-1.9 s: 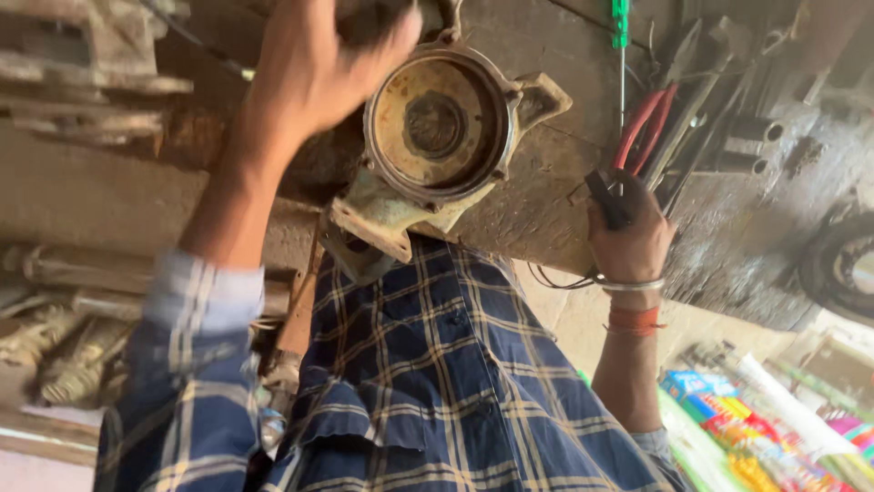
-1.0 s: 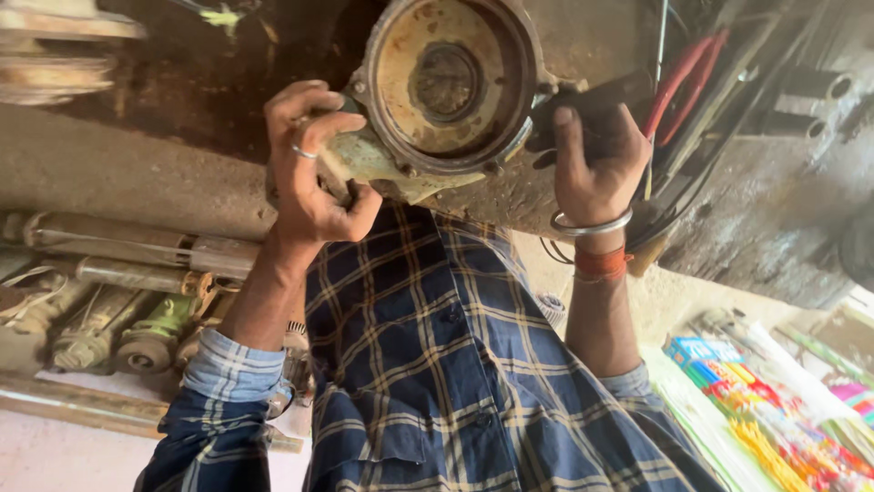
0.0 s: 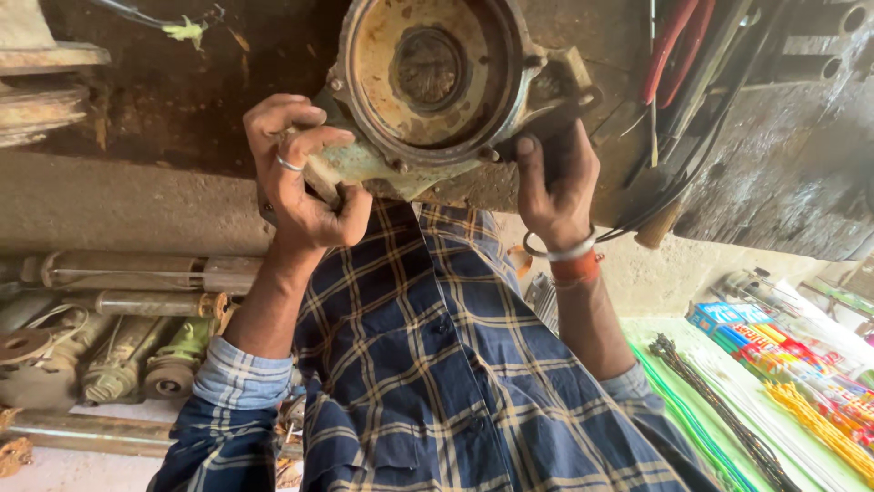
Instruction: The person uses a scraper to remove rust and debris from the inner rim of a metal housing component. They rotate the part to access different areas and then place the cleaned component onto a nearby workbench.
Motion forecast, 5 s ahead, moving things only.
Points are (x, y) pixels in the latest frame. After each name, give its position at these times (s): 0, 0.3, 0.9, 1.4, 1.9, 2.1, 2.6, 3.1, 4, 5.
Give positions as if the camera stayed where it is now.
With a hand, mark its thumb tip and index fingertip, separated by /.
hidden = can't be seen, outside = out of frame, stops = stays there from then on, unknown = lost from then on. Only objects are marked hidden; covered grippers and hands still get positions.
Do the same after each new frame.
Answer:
rusty metal pump housing: (427, 77) (424, 80) (417, 94) (424, 101) (408, 77) (412, 73) (409, 71) (405, 75) (405, 70) (402, 92)
flat dark scraper blade: (553, 119) (562, 100) (549, 163) (554, 171) (558, 159) (564, 154) (555, 138) (553, 141) (549, 147) (536, 139)
left hand: (344, 180)/(341, 142) (346, 186)/(342, 150) (369, 221)/(356, 207) (435, 231)/(414, 213) (476, 179)/(492, 129) (471, 173)/(485, 131) (472, 166)/(484, 127) (470, 169)/(486, 129) (454, 188)/(475, 110) (471, 216)/(440, 159)
right hand: (526, 128)/(528, 120) (531, 129)/(534, 116) (526, 170)/(524, 162) (551, 162)/(554, 157) (540, 158)/(538, 157) (539, 156)/(536, 154) (526, 139)/(526, 134) (531, 142)/(528, 137) (527, 141)/(526, 138) (538, 166)/(576, 125)

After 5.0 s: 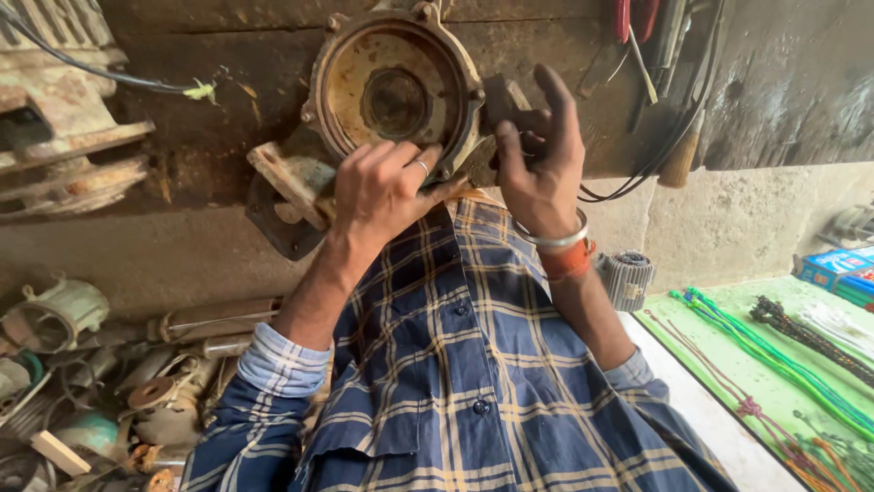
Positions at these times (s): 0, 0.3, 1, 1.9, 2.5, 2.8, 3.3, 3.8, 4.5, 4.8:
rusty metal pump housing: (393, 104) (382, 93) (375, 89) (386, 98) (374, 92) (372, 90) (367, 97) (361, 88) (360, 83) (367, 85)
flat dark scraper blade: (503, 109) (487, 81) (486, 122) (500, 113) (473, 126) (479, 157) (462, 106) (459, 117) (463, 83) (467, 84)
left hand: (465, 193)/(430, 150) (454, 180)/(420, 155) (447, 175)/(417, 156) (431, 155)/(415, 168) (425, 151)/(409, 170) (424, 150)/(406, 170) (424, 153)/(407, 167) (418, 149)/(398, 171) (416, 144)/(397, 167) (420, 152)/(402, 172)
right hand: (511, 133)/(536, 88) (495, 106)/(495, 59) (480, 115)/(489, 67) (501, 108)/(488, 58) (473, 137)/(493, 87) (474, 145)/(480, 109) (470, 115)/(464, 70) (462, 105)/(452, 54) (485, 103)/(454, 66) (485, 105)/(452, 65)

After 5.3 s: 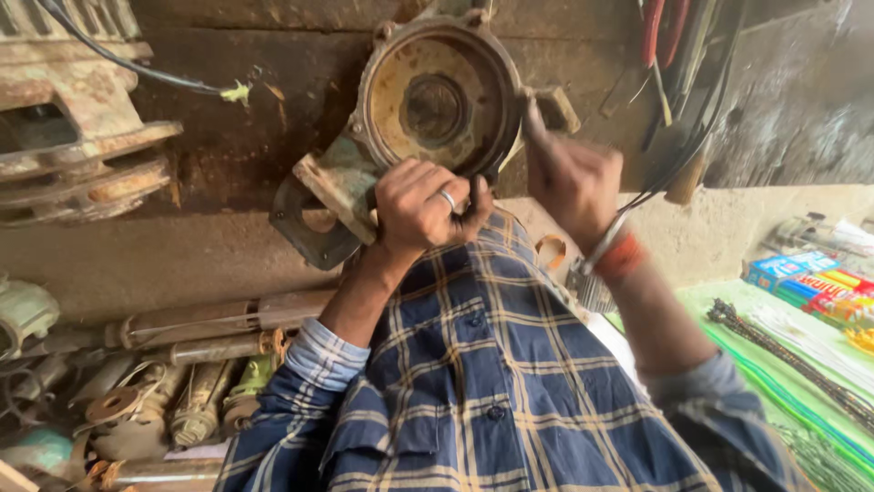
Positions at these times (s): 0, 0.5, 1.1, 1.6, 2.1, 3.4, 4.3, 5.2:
rusty metal pump housing: (433, 109) (429, 104) (428, 111) (429, 104) (428, 105) (429, 132) (418, 118) (417, 120)
flat dark scraper blade: (530, 130) (519, 126) (523, 135) (557, 130) (523, 128) (544, 184) (525, 168) (527, 149)
left hand: (475, 171)/(454, 194) (472, 168)/(450, 194) (472, 171)/(448, 194) (478, 160)/(460, 173) (494, 173)/(477, 163) (499, 183)/(486, 163) (490, 174)/(481, 153) (488, 183)/(480, 163)
right hand: (522, 123)/(510, 82) (531, 138)/(507, 91) (528, 122)/(516, 91) (551, 161)/(559, 127) (533, 138)/(535, 112) (531, 178)/(533, 162) (516, 156)/(520, 138) (517, 150)/(513, 134)

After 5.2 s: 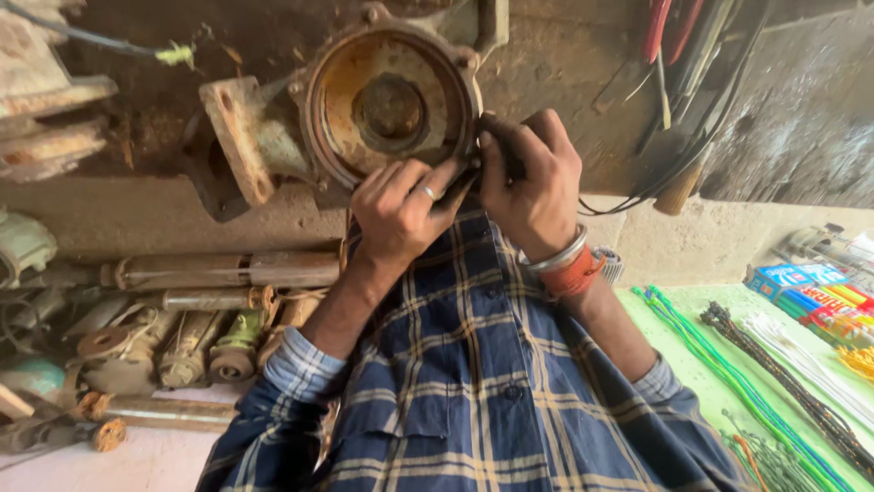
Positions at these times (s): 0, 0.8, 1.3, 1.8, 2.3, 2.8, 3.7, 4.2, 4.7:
rusty metal pump housing: (386, 111) (373, 113) (375, 121) (378, 119) (376, 121) (377, 117) (369, 99) (384, 106) (389, 105)
flat dark scraper blade: (505, 150) (490, 128) (498, 131) (509, 144) (498, 142) (519, 151) (569, 145) (533, 150) (515, 150)
left hand: (464, 183)/(456, 162) (461, 182)/(447, 170) (457, 179)/(446, 170) (460, 181)/(449, 165) (460, 185)/(446, 172) (452, 183)/(449, 164) (453, 195)/(423, 156) (442, 202)/(433, 172) (444, 196)/(433, 171)
right hand: (494, 151)/(491, 133) (480, 132)/(483, 123) (479, 113)/(486, 111) (481, 106)/(488, 102) (465, 97)/(479, 98) (494, 134)/(505, 126) (591, 135)/(585, 141) (536, 138)/(537, 131) (504, 144)/(510, 138)

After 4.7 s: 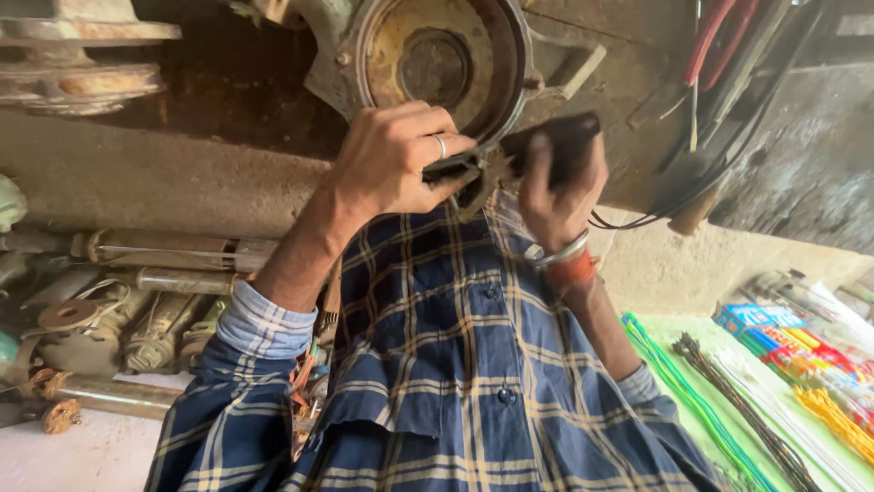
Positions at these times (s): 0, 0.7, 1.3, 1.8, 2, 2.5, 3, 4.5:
rusty metal pump housing: (432, 67) (432, 55) (431, 63) (434, 63) (434, 67) (435, 60) (433, 58) (445, 54)
flat dark scraper blade: (550, 134) (560, 119) (565, 129) (567, 121) (564, 127) (566, 128) (618, 134) (534, 123)
right hand: (541, 125)/(546, 121) (531, 118)/(549, 108) (542, 130)/(555, 121) (530, 129)/(545, 124) (536, 123)/(551, 117) (535, 127)/(549, 120) (574, 122)/(583, 117) (525, 148)/(531, 122)

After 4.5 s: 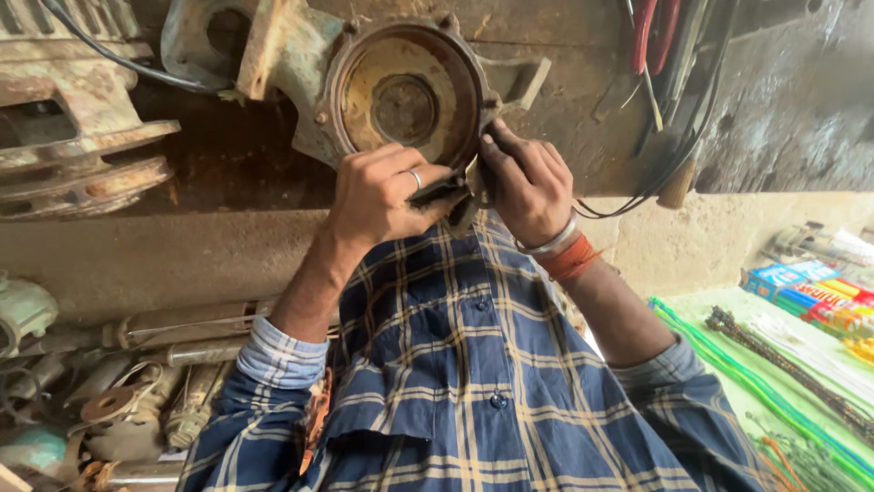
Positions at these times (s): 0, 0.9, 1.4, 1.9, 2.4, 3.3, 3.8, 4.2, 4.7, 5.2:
rusty metal pump housing: (403, 107) (420, 101) (421, 78) (425, 90) (425, 111) (423, 112) (434, 88) (427, 97) (428, 85) (423, 75)
flat dark scraper blade: (494, 148) (533, 146) (533, 131) (525, 129) (525, 138) (506, 184) (503, 132) (500, 137) (497, 138) (499, 121)
left hand: (454, 197)/(444, 172) (447, 214)/(426, 179) (456, 203)/(428, 171) (458, 193)/(424, 176) (458, 196)/(419, 177) (440, 177)/(416, 178) (461, 165)/(435, 165) (456, 166)/(430, 165) (459, 167)/(430, 160) (456, 163)/(430, 156)
right hand: (492, 170)/(490, 148) (526, 152)/(538, 122) (522, 145)/(533, 108) (521, 156)/(523, 115) (517, 146)/(511, 113) (506, 196)/(515, 159) (502, 182)/(510, 138) (490, 166)/(502, 112) (483, 150)/(513, 88) (505, 178)/(508, 136)

